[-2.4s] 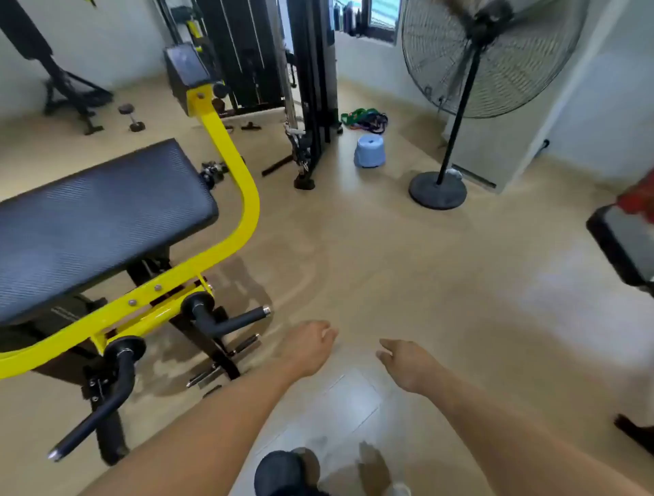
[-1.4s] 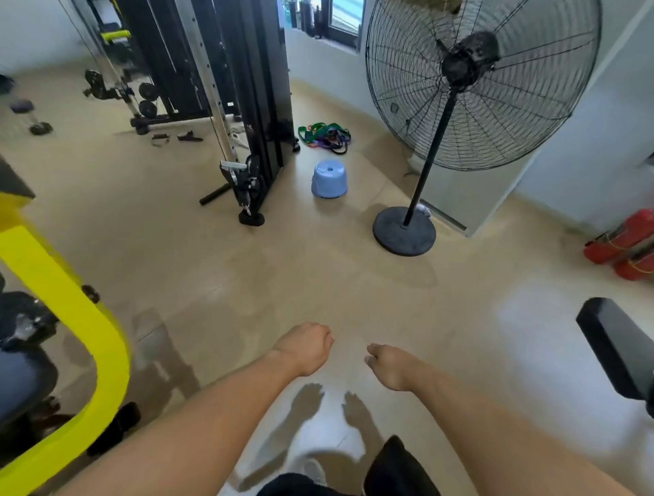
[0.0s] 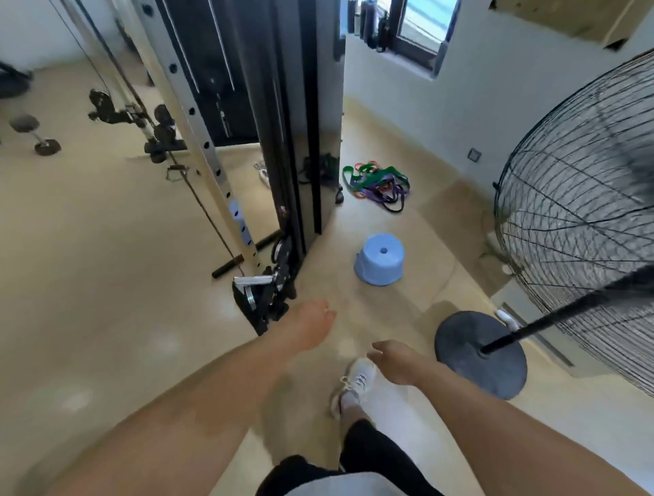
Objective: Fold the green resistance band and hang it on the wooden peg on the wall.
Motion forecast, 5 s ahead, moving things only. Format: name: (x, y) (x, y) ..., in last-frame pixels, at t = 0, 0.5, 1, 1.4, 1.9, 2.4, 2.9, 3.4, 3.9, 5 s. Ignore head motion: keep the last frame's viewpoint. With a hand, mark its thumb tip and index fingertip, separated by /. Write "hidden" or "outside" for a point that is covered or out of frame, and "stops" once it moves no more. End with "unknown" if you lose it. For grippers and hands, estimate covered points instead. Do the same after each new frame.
green resistance band: (373, 179) (373, 179) (373, 179) (373, 179) (373, 179) (373, 179) (379, 174) (378, 169) (405, 130) (396, 174)
left hand: (328, 307)/(323, 319) (352, 183)/(347, 194) (369, 137)/(364, 147) (379, 113)/(374, 125) (408, 106)/(405, 117) (391, 135)/(388, 139) (378, 152)/(375, 148) (382, 153)/(379, 149) (397, 138)/(392, 132) (395, 149)/(399, 150)
right hand: (372, 350)/(377, 345) (382, 222)/(385, 232) (386, 169)/(388, 178) (390, 134)/(394, 144) (425, 126)/(428, 135) (398, 149)/(396, 152) (377, 176)/(375, 171) (379, 167)/(380, 166) (406, 113)/(407, 109) (402, 149)/(401, 143)

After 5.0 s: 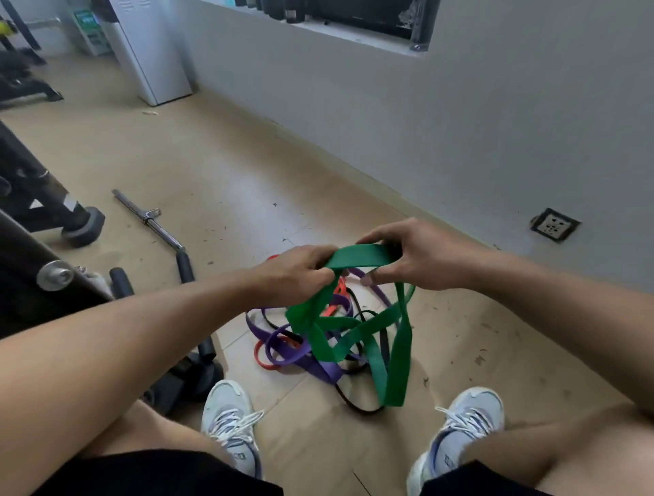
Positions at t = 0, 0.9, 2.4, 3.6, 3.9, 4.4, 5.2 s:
green resistance band: (358, 317) (362, 283) (359, 312) (352, 319) (345, 281) (363, 299) (363, 315)
left hand: (332, 270)/(349, 273) (349, 261)/(342, 249) (307, 276)/(302, 258) (366, 237)/(338, 228) (321, 99)/(317, 119) (247, 176)/(238, 161) (335, 308)/(333, 289)
right hand: (361, 276)/(353, 247) (382, 232)/(377, 189) (399, 276)/(401, 253) (361, 315)/(358, 231) (327, 325)/(334, 295) (356, 283)/(362, 272) (358, 276)/(359, 252)

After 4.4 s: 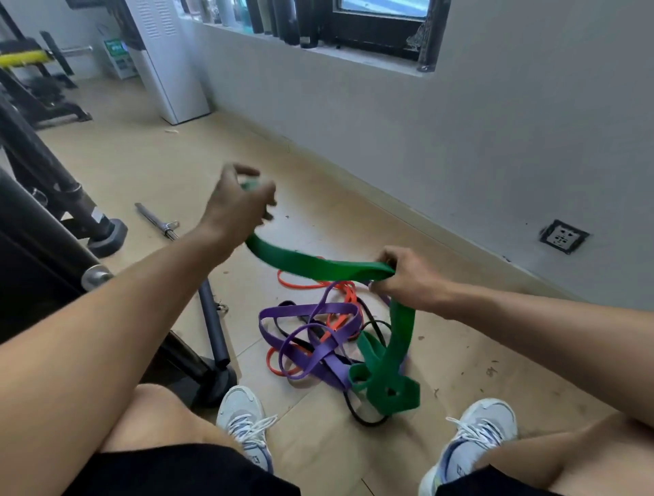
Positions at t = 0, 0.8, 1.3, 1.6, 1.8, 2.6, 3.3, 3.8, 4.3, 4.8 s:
green resistance band: (373, 307) (371, 323) (360, 333) (351, 335) (343, 328) (355, 309) (373, 294) (359, 292) (358, 303) (360, 292)
left hand: (268, 190)/(259, 177) (347, 312)/(345, 295) (341, 321)/(337, 310) (332, 318)/(324, 309) (333, 286)/(323, 292) (319, 222)/(321, 236) (338, 257)/(305, 244) (346, 246)/(305, 235) (361, 240)/(324, 229) (307, 279)/(280, 270)
right hand: (366, 290)/(372, 279) (369, 283)/(370, 260) (372, 306)/(355, 293) (365, 310)/(369, 327) (367, 299)/(359, 310) (353, 326)/(356, 317) (376, 310)/(378, 300) (374, 305)/(363, 288) (337, 329)/(349, 315) (365, 305)/(370, 292)

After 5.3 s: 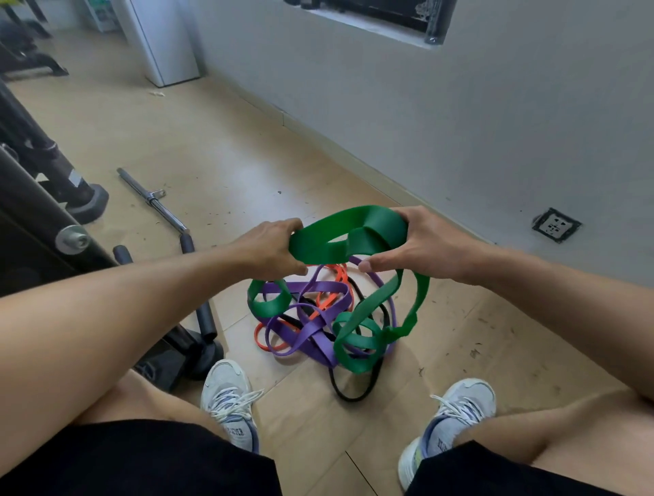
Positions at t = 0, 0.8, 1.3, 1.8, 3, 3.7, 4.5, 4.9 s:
green resistance band: (358, 261) (373, 280) (377, 311) (359, 309) (342, 293) (349, 281) (327, 239) (325, 235)
left hand: (310, 268)/(306, 236) (289, 295)/(281, 268) (320, 319)/(327, 250) (357, 301)/(350, 279) (350, 249)/(345, 228) (351, 269)/(355, 226) (325, 197)/(335, 143) (338, 178)/(325, 128)
right hand: (361, 267)/(363, 246) (372, 271)/(374, 263) (363, 267)/(367, 261) (353, 284)/(354, 277) (345, 296)/(349, 276) (346, 259)/(342, 234) (346, 303)/(338, 254) (368, 283)/(355, 278)

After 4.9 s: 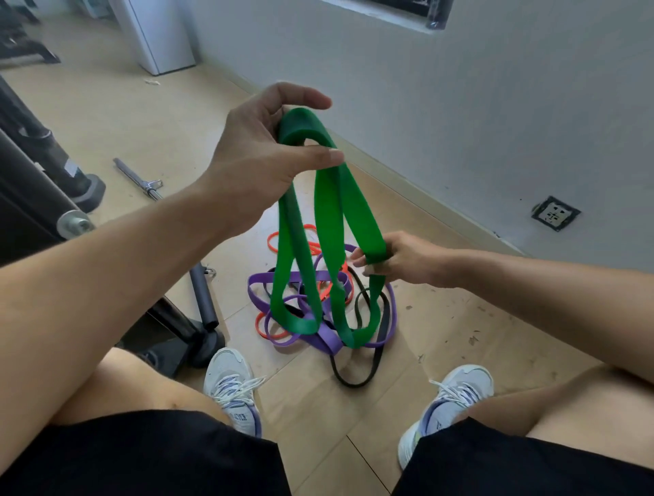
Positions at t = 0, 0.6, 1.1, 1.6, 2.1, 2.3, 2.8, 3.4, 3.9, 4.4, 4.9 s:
green resistance band: (327, 220) (303, 233) (300, 229) (312, 262) (347, 270) (339, 251) (330, 241) (338, 243) (342, 249) (357, 282) (362, 241)
left hand: (341, 161)/(328, 109) (286, 138)/(262, 114) (267, 123)/(243, 115) (334, 196)/(323, 174) (360, 185)/(350, 153) (355, 170)/(340, 138) (339, 158)/(324, 137) (377, 171)/(362, 138) (378, 162)/(359, 127) (345, 261)/(316, 244) (340, 152)/(330, 148)
right hand: (369, 270)/(356, 264) (379, 274)/(382, 276) (422, 295)/(411, 286) (402, 302)/(394, 246) (351, 262)/(348, 244) (354, 255)/(353, 236) (357, 237)/(349, 215) (339, 257)/(332, 229) (323, 272)/(329, 263) (358, 299)/(363, 288) (365, 277)/(368, 267)

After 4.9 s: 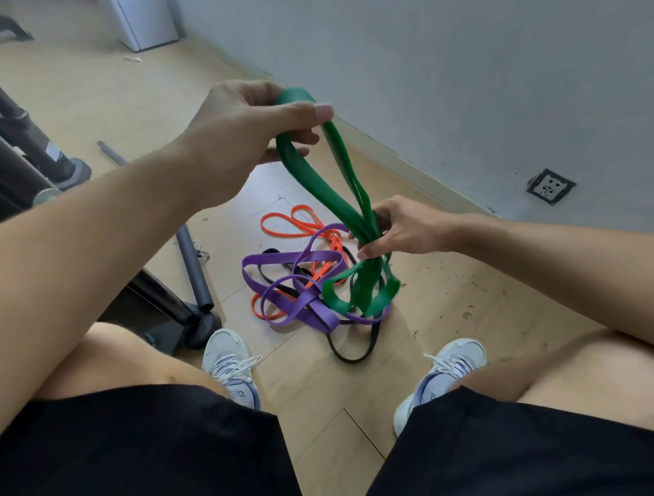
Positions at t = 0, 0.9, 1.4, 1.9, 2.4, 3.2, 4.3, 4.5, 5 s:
green resistance band: (353, 215) (370, 268) (347, 259) (339, 229) (365, 263) (330, 248) (339, 242) (343, 239) (351, 242)
left hand: (326, 116)/(316, 114) (324, 242)/(315, 170) (341, 236)/(333, 231) (314, 203)/(308, 190) (359, 243)/(350, 204) (336, 219)/(334, 204) (332, 207)/(329, 201) (335, 206)/(330, 200) (349, 213)/(345, 197)
right hand: (357, 252)/(361, 242) (357, 242)/(352, 206) (354, 248)/(366, 209) (357, 226)/(358, 205) (353, 232)/(353, 189) (344, 237)/(343, 206) (368, 215)/(348, 199) (372, 213)/(352, 196) (378, 227)/(367, 201)

